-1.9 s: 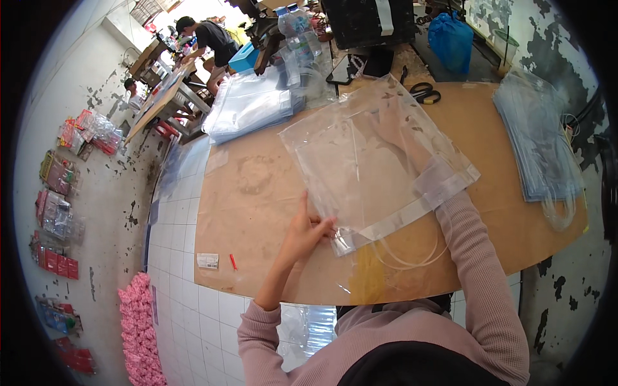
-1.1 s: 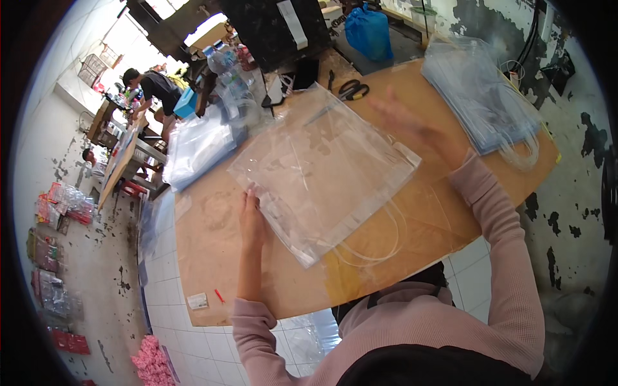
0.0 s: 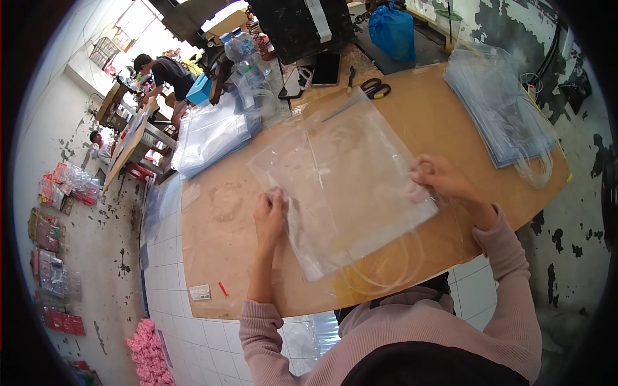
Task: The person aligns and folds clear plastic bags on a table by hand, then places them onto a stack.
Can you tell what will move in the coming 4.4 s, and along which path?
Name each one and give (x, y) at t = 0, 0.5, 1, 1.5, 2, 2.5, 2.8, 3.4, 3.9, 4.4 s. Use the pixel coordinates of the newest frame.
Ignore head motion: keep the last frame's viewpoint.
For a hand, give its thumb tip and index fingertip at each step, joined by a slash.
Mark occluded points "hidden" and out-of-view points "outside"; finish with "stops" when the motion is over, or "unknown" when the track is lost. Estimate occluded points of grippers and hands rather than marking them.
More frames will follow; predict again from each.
clear plastic bag with loop handles: (343, 183) (372, 200) (370, 208) (360, 187) (361, 190) (367, 193) (369, 196) (365, 194) (371, 187) (368, 193)
left hand: (278, 191)/(281, 195) (324, 192)/(288, 160) (359, 234)/(350, 201) (292, 193)/(265, 180) (281, 192)/(281, 181) (281, 193)/(281, 182) (280, 190)/(284, 182) (281, 190)/(283, 182) (374, 117)/(382, 109) (376, 105)/(376, 100)
right hand: (413, 178)/(411, 172) (414, 154)/(419, 116) (392, 181)/(399, 138) (407, 124)/(411, 108) (409, 125)/(399, 112) (414, 138)/(400, 135) (399, 137)/(394, 137) (407, 140)/(404, 141) (397, 143)/(397, 126) (399, 143)/(391, 127)

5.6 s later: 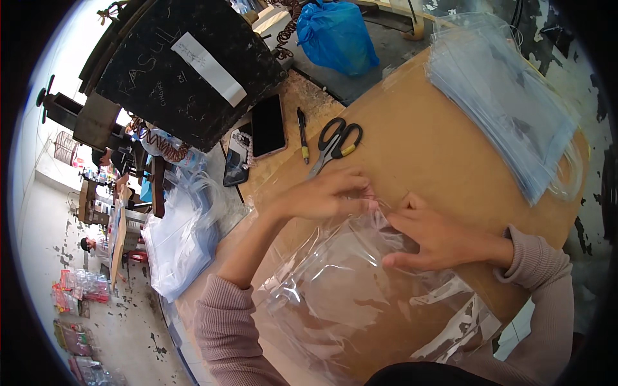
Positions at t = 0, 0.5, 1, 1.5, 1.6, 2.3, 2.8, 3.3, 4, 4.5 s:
clear plastic bag with loop handles: (372, 299) (375, 313) (380, 301) (386, 316) (386, 316) (380, 300) (376, 298) (376, 289) (377, 303) (376, 338)
left hand: (373, 208)/(364, 196) (372, 254)/(365, 225) (387, 197)/(364, 186) (334, 306)/(281, 295) (351, 316)/(300, 306) (367, 304)/(334, 275) (316, 304)/(278, 293) (268, 278)/(278, 278) (330, 207)/(331, 187) (310, 213)/(299, 217)
right hand: (390, 254)/(383, 213) (381, 198)/(372, 210) (374, 185)/(376, 182) (404, 196)/(401, 142) (367, 258)/(352, 202) (369, 254)/(347, 211) (375, 240)/(357, 197) (355, 168)/(359, 167) (355, 195)/(353, 186) (349, 218)/(352, 204)

